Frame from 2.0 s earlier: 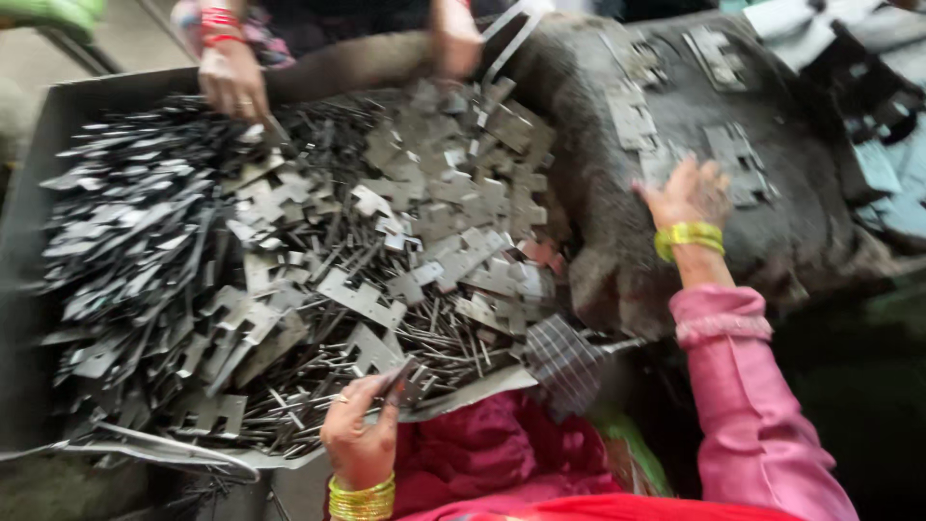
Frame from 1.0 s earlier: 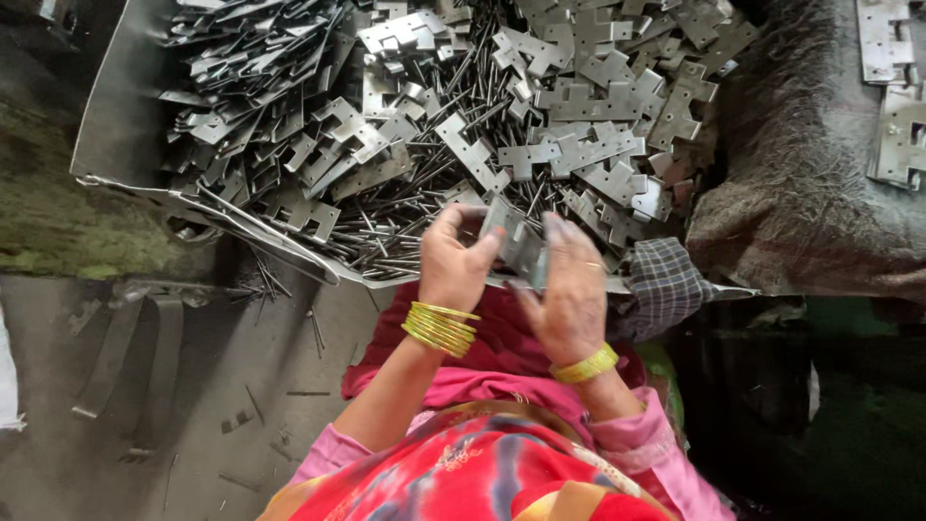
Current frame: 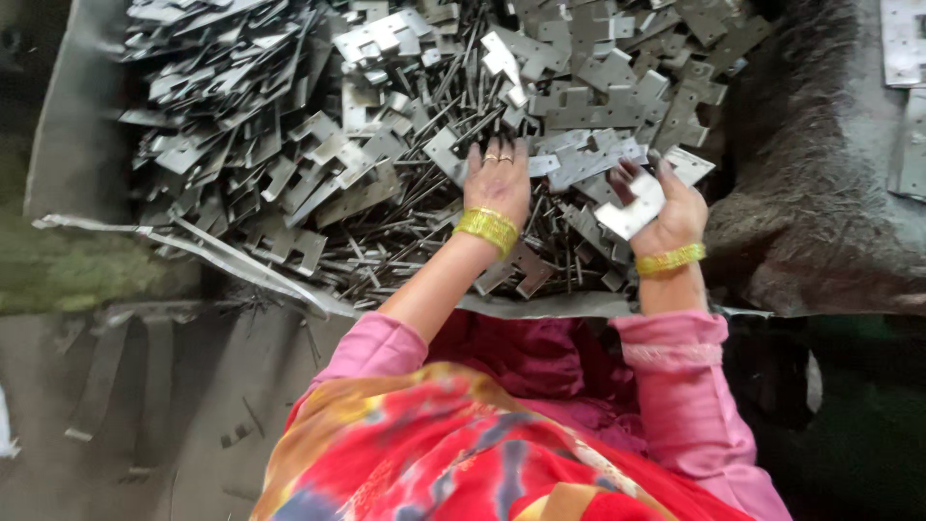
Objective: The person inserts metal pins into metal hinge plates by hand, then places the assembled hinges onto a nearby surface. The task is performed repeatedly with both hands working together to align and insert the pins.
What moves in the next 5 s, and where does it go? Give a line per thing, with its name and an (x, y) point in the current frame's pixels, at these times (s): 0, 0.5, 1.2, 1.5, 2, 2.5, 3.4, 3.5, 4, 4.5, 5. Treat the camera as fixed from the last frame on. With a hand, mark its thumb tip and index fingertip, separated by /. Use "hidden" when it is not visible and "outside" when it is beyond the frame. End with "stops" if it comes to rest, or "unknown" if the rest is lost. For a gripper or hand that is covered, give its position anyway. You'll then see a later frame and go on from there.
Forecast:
notched steel hinge plate: (651, 192) (549, 226) (628, 206) (583, 234) (535, 256) (545, 220) (578, 254) (622, 236) (729, 151) (858, 49) (858, 49)
notched steel hinge plate: (447, 153) (434, 197) (420, 219) (423, 231) (446, 226) (518, 250) (576, 254) (619, 236) (724, 154) (858, 49) (858, 49)
notched steel hinge plate: hidden (471, 181) (471, 181) (471, 181) (471, 181) (471, 181) (471, 181) (471, 181) (491, 185) (547, 175) (614, 162)
left hand: (513, 169)/(516, 149) (438, 202)/(429, 197) (401, 229)/(396, 208) (403, 235)/(400, 215) (423, 212)/(423, 193) (514, 243)/(491, 211) (434, 175)/(439, 151) (422, 173)/(426, 155) (438, 184)/(430, 169) (477, 164)/(477, 164) (481, 218)/(494, 201)
right hand: (668, 160)/(647, 154) (568, 233)/(571, 234) (642, 185)/(624, 180) (582, 200)/(575, 190) (549, 208)/(542, 196) (536, 221)/(523, 207) (569, 270)/(578, 257) (609, 254)/(622, 240) (838, 65)/(898, 54) (537, 209)/(534, 195) (636, 139)/(615, 126)

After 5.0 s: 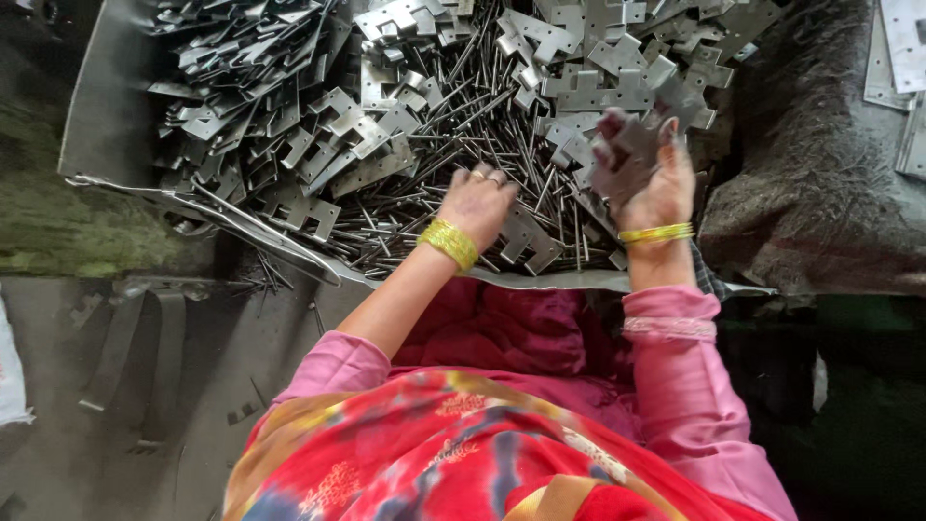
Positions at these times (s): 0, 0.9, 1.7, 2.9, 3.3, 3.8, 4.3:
notched steel hinge plate: (644, 145) (737, 163) (545, 244) hidden hidden hidden hidden
notched steel hinge plate: (572, 137) (615, 126) (539, 243) hidden hidden hidden hidden
notched steel hinge plate: (528, 239) (528, 239) (528, 239) (465, 241) (571, 213) (549, 226) (676, 201)
left hand: (500, 202)/(513, 186) (598, 129)/(600, 127) (518, 244)/(506, 228) (433, 249)/(423, 241) (567, 215)/(567, 198) (508, 189)/(502, 186) (569, 156)/(553, 149)
right hand: (664, 126)/(642, 112) (743, 162)/(731, 151) (554, 216)/(540, 204) (903, 69)/outside (559, 231)/(550, 217) (576, 228)/(578, 235) (724, 183)/(702, 176)

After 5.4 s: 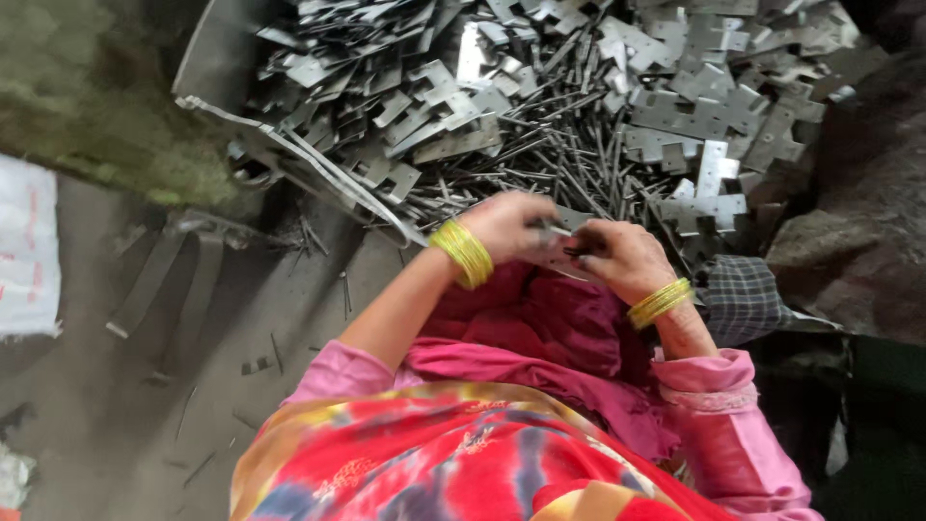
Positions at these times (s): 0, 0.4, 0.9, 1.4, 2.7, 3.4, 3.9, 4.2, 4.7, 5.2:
notched steel hinge plate: (557, 246) (841, 217) hidden hidden hidden hidden hidden hidden hidden hidden
notched steel hinge plate: (557, 246) (853, 212) hidden hidden hidden hidden hidden hidden hidden hidden
notched steel hinge plate: hidden (496, 128) (557, 143) (615, 172) (625, 247) (626, 229) hidden hidden hidden hidden
notched steel hinge plate: hidden hidden hidden hidden (603, 262) (626, 229) hidden hidden hidden hidden
notched steel hinge plate: hidden hidden hidden hidden hidden hidden (538, 125) (726, 187) (608, 205) (887, 247)
left hand: (547, 229)/(547, 212) (484, 146)/(484, 145) (522, 152)/(519, 128) (568, 268)/(563, 251) (589, 258)/(582, 241) (510, 166)/(489, 155) (533, 143)/(528, 126) (687, 178)/(709, 173) (535, 215)/(541, 207) (668, 136)/(675, 124)
right hand: (584, 258)/(583, 236) (837, 253)/(863, 240) (907, 150)/(908, 147) (598, 168)/(604, 170) (642, 223)/(619, 215) (646, 238)/(649, 228) outside (805, 189)/(757, 185) (636, 217)/(636, 214) outside

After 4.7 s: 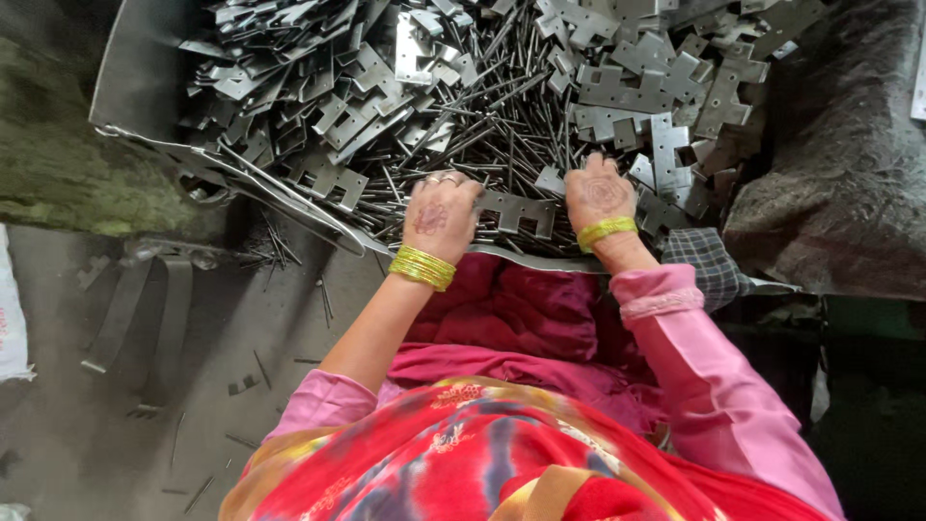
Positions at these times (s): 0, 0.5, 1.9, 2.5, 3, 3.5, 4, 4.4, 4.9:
notched steel hinge plate: (553, 181) (820, 190) (661, 144) hidden hidden hidden hidden hidden hidden
notched steel hinge plate: (622, 90) (633, 96) (664, 143) hidden hidden hidden hidden hidden hidden
notched steel hinge plate: hidden hidden (345, 93) (586, 120) (522, 139) (513, 143) (546, 167) (579, 190) (560, 180)
notched steel hinge plate: hidden hidden hidden hidden hidden hidden hidden (531, 141) (554, 178)
left hand: (471, 203)/(476, 193) (602, 100)/(608, 86) (368, 122)/(361, 130) (559, 156)/(570, 146) (469, 202)/(470, 189) (626, 126)/(625, 125) (628, 109)/(624, 106) (509, 150)/(503, 133) (543, 206)/(542, 198)
right hand: (583, 189)/(582, 186) (858, 168)/(859, 163) (685, 170)/(694, 154) (733, 134)/(688, 133) (548, 150)/(547, 146) (537, 154)/(539, 142) (543, 160)/(550, 136) (581, 156)/(568, 158) (561, 166)/(574, 139)

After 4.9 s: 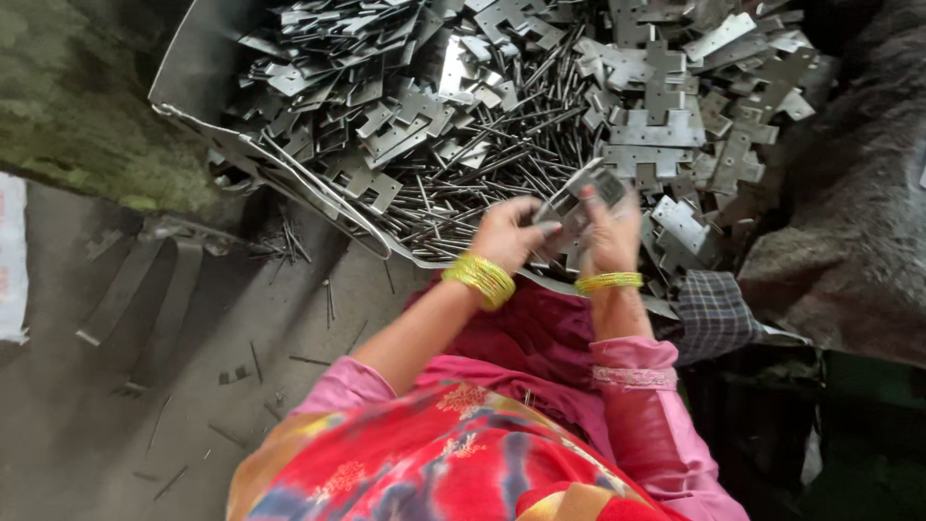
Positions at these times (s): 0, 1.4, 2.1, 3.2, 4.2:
notched steel hinge plate: hidden (607, 242) (591, 159) (596, 215) hidden
notched steel hinge plate: hidden (654, 172) (654, 172) (592, 210) hidden
left hand: (561, 227)/(561, 220) (584, 218)/(581, 225) (574, 145)/(569, 139) (576, 228)/(573, 224) (633, 137)/(625, 132)
right hand: (585, 192)/(601, 168) (633, 222)/(626, 229) (593, 181)/(610, 179) (612, 197)/(623, 181) (798, 180)/(810, 168)

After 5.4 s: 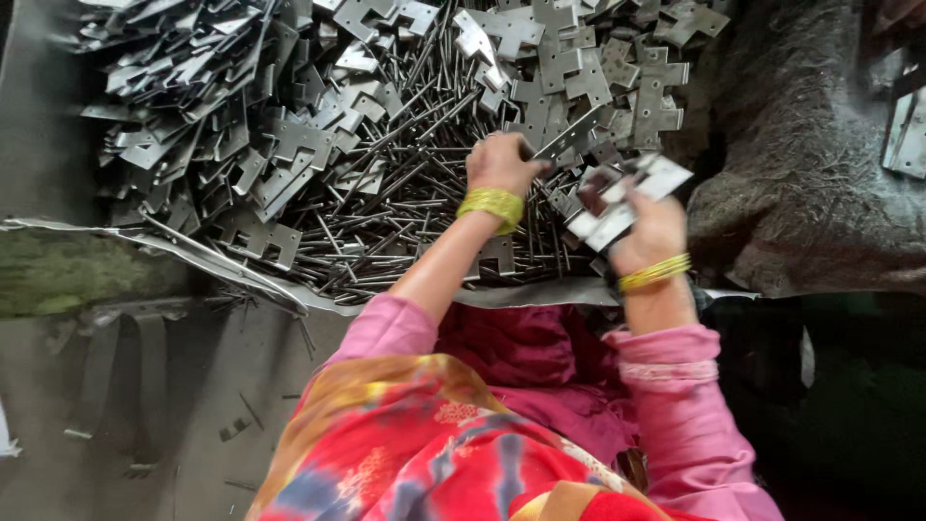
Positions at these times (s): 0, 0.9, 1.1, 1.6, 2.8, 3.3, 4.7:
notched steel hinge plate: (629, 200) (520, 289) (512, 266) (521, 239) (828, 70) (828, 70) hidden
notched steel hinge plate: (572, 137) (536, 264) (519, 258) (525, 234) (828, 70) (828, 70) hidden
notched steel hinge plate: (495, 255) hidden hidden hidden (526, 185) (519, 149) (537, 241)
left hand: (548, 163)/(528, 150) (553, 223)/(570, 194) (520, 228)/(505, 184) (511, 221)/(519, 198) (470, 249)/(466, 238) (457, 197)/(456, 189) (521, 215)/(510, 191)
right hand: (636, 174)/(634, 161) (572, 218)/(516, 212) (528, 219)/(515, 211) (546, 239)/(540, 208) (542, 145)/(530, 134) (509, 173)/(528, 173) (567, 201)/(532, 195)

